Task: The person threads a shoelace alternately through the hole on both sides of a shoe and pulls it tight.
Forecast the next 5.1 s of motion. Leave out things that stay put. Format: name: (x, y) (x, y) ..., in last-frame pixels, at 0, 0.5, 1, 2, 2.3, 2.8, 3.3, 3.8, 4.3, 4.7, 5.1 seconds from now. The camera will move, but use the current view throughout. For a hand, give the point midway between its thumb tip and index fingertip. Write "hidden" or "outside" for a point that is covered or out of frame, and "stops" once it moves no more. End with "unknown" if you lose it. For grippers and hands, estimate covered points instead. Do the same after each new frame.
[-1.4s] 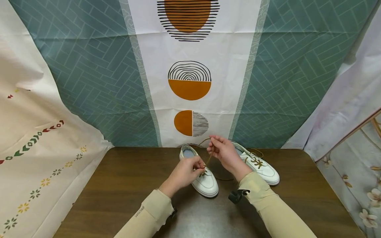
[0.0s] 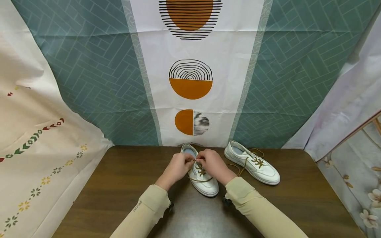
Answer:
left hand: (192, 162) (191, 164) (191, 164) (191, 164) (191, 163) (191, 163) (191, 163) (190, 165) (186, 150) (187, 164) (183, 151)
right hand: (195, 161) (194, 155) (191, 160) (192, 159) (193, 159) (192, 159) (192, 160) (192, 159) (194, 159) (202, 162) (205, 166)

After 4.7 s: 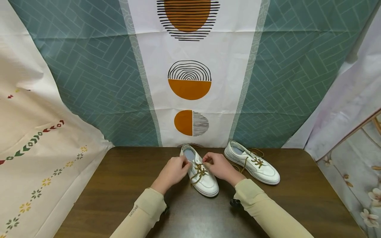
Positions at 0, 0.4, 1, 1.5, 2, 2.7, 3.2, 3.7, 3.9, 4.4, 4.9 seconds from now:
brown shoelace: (200, 170) (201, 169) (201, 169) (200, 169) (194, 164) (198, 169) (200, 169) stops
left hand: (187, 165) (183, 152) (171, 156) (172, 166) (196, 148) (173, 138) (192, 155) (196, 162) (196, 161) (197, 159) (188, 160)
right hand: (202, 163) (204, 166) (210, 171) (208, 156) (192, 164) (193, 158) (199, 159) (201, 158) (201, 158) (203, 155) (210, 146)

